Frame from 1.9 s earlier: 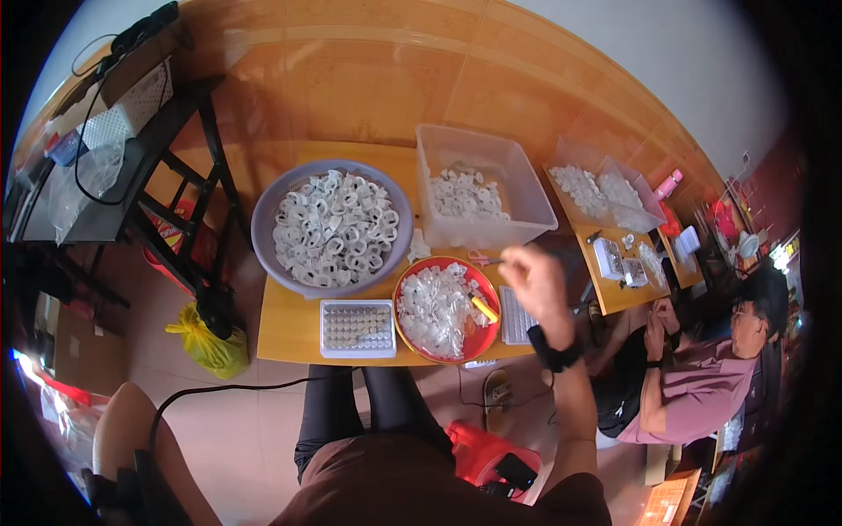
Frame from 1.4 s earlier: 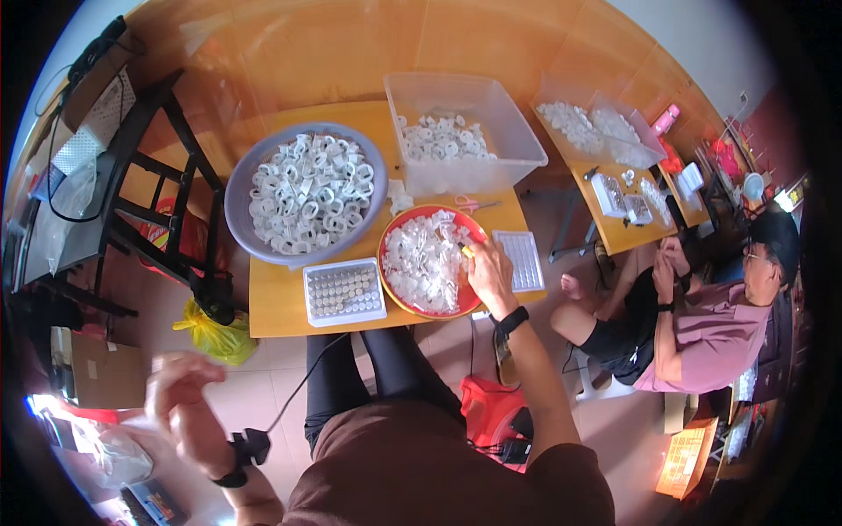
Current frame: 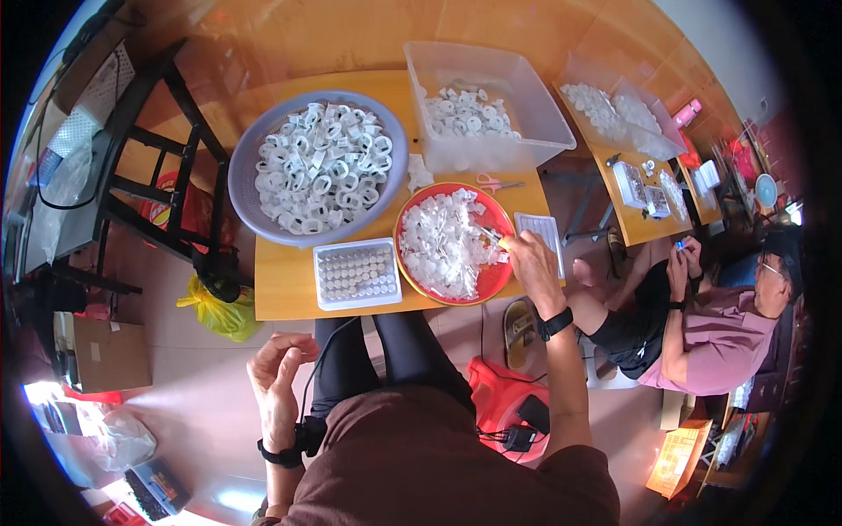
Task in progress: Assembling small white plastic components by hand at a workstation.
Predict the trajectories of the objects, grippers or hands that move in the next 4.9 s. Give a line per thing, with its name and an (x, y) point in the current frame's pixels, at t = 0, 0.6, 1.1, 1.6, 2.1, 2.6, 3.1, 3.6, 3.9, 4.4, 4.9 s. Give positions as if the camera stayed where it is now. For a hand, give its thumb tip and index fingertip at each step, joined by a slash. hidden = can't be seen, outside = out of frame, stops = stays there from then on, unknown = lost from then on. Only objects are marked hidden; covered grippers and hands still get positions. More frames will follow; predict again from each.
white plastic ring housing: hidden hidden hidden hidden hidden hidden hidden hidden (357, 189) (344, 337) (350, 344)
left hand: (297, 347)/(309, 343) (297, 340)/(309, 335) (300, 334)/(311, 330) (310, 335)/(321, 332) (314, 335)/(325, 332) (312, 337)/(322, 332) (308, 338)/(318, 333) (296, 342)/(306, 337) (297, 338)/(309, 334) (318, 332)/(336, 316) (333, 340)/(350, 329)
right hand: (515, 250)/(510, 243) (508, 249)/(509, 233) (402, 291)/(402, 287) (475, 263)/(478, 249) (460, 256)/(463, 246) (463, 254)/(466, 248) (398, 240)/(398, 234) (366, 186)/(360, 183) (364, 186)/(359, 180) (349, 326)/(339, 321) (376, 300)/(373, 293)

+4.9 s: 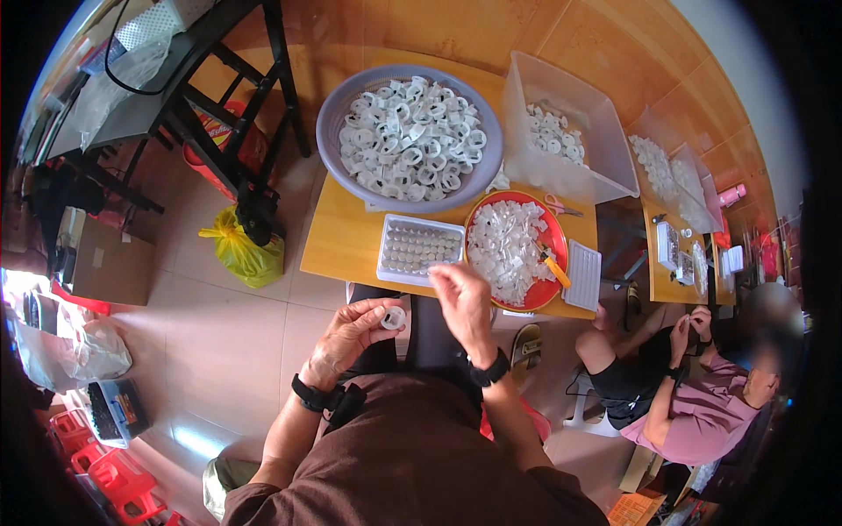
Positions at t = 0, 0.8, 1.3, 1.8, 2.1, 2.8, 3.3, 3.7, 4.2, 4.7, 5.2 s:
white plastic ring housing: (393, 318) (387, 309) (398, 305) (400, 308) (393, 306) (385, 307) (389, 308) (398, 309) (401, 310) (412, 308) (421, 311)
left hand: (379, 309)/(396, 304) (371, 298)/(389, 296) (382, 297)/(396, 289) (389, 302)/(400, 296) (379, 298)/(392, 292) (370, 300)/(384, 293) (375, 300)/(389, 293) (383, 300)/(397, 293) (392, 304)/(402, 298) (401, 300)/(413, 295) (414, 307)/(424, 302)
right hand: (432, 281)/(432, 274) (441, 269)/(441, 264) (414, 310)/(411, 306) (410, 310)/(409, 304) (412, 311)/(410, 300) (421, 270)/(422, 266) (423, 275)/(424, 273) (414, 310)/(411, 303) (413, 315)/(409, 307) (424, 309)/(421, 304) (422, 305)/(433, 300)

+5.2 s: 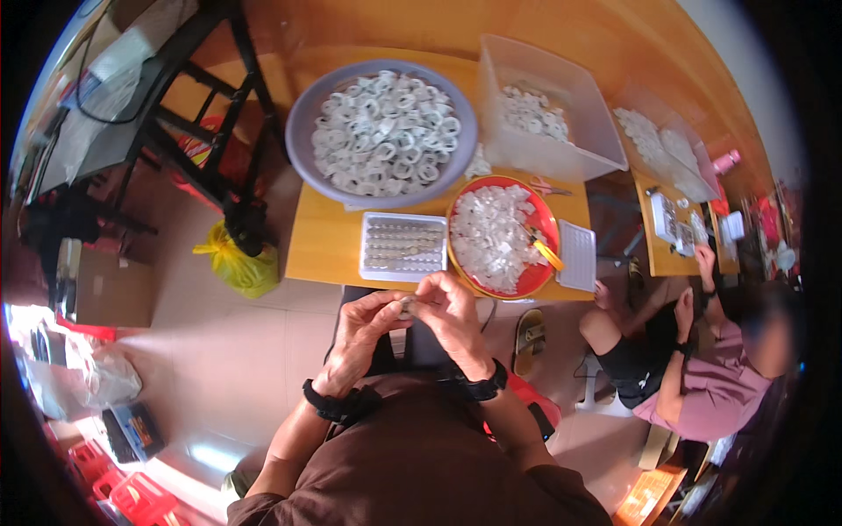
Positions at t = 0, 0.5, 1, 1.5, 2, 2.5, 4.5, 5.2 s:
small translucent plastic cap: hidden hidden hidden (499, 268) (432, 315) (416, 322) (419, 309) (418, 301)
right hand: (407, 302)/(418, 296) (457, 296)/(459, 289) (521, 275)/(521, 270) (503, 274)/(502, 265) (438, 312)/(437, 304) (422, 321)/(423, 314) (420, 305)/(424, 306) (422, 303)/(423, 292)

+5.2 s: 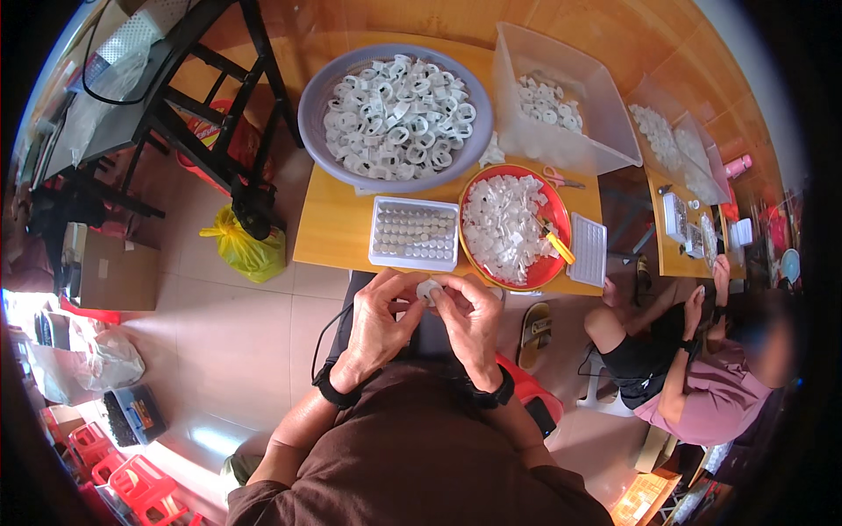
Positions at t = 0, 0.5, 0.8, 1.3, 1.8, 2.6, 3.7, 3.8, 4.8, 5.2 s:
white plastic ring housing: (429, 291) (426, 297) (423, 289) (424, 285) (480, 228) hidden hidden hidden hidden hidden
small translucent plastic cap: (429, 288) (426, 295) (423, 288) (426, 279) (481, 225) hidden hidden hidden hidden hidden
white plastic ring housing: hidden hidden hidden hidden hidden hidden (437, 141) (440, 138) (415, 277) (404, 318)
left hand: (421, 300)/(425, 279) (417, 310)/(421, 289) (415, 304)/(421, 284) (412, 294)/(415, 282) (402, 284)/(398, 256) (372, 284)/(379, 278) (381, 276)/(391, 273) (381, 276)/(391, 274) (397, 282)/(408, 263) (385, 296)/(411, 301)
right hand: (432, 291)/(434, 280) (432, 294)/(430, 284) (432, 292)/(432, 285) (430, 294)/(436, 287) (495, 231)/(496, 225) (452, 123)/(448, 118) (448, 132)/(447, 136) (449, 135)/(448, 138) (409, 297)/(426, 260) (410, 335)/(400, 296)

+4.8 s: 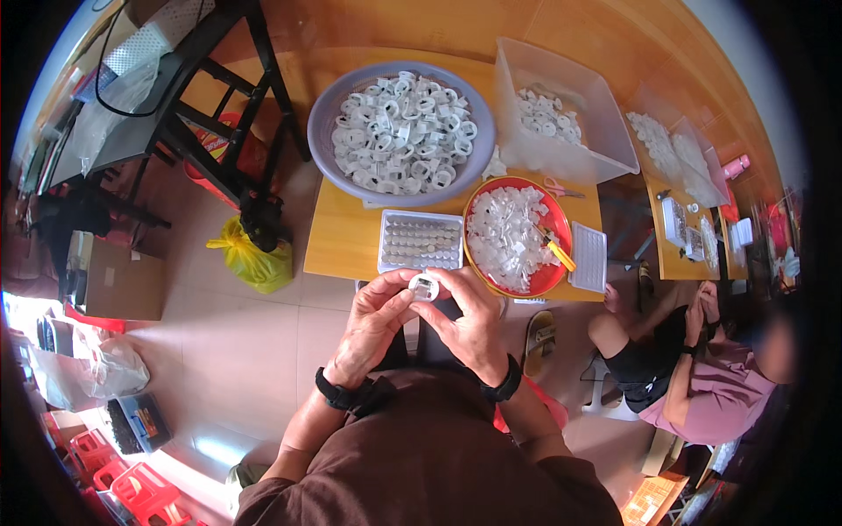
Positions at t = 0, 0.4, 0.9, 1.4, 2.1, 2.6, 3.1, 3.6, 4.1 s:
white plastic ring housing: (424, 287) (413, 326) (402, 308) (403, 301) (416, 299) (417, 301) (416, 303) (405, 298) (406, 298)
left hand: (407, 292)/(417, 273) (395, 305)/(419, 309) (386, 301)/(408, 295) (384, 295)/(404, 286) (401, 298)/(412, 285) (407, 298)/(416, 288) (407, 302)/(417, 294) (390, 296)/(401, 288) (390, 296)/(402, 287)
right hand: (418, 305)/(434, 270) (419, 342)/(410, 304) (456, 246)/(459, 241) (451, 250)/(453, 249) (430, 303)/(426, 298) (430, 304)/(425, 297) (426, 301)/(429, 299) (435, 252)/(437, 252) (425, 290)/(429, 285)

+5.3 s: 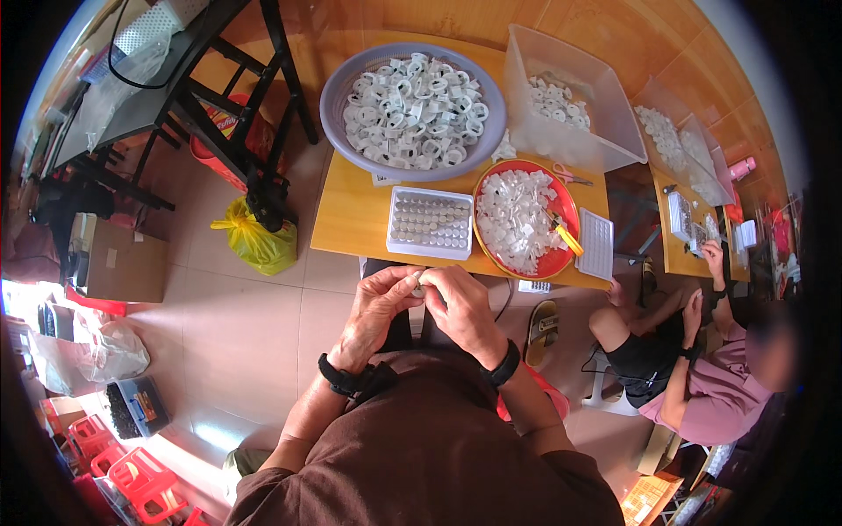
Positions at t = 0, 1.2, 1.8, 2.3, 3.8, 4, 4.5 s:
white plastic ring housing: (418, 285) (441, 283) (427, 282) (426, 286) (434, 282) stops
small translucent plastic cap: hidden hidden hidden hidden (474, 271) (466, 276) (457, 285)
left hand: (409, 280)/(420, 271) (432, 281)/(444, 275) (413, 278)/(425, 271) (410, 280)/(422, 272) (417, 274)/(435, 268) stops
right hand: (431, 288)/(426, 278) (446, 283)/(457, 272) (518, 258)/(516, 251) (537, 249)/(540, 242) (476, 273)/(469, 266) (465, 278)/(464, 270) (459, 288)/(454, 276)

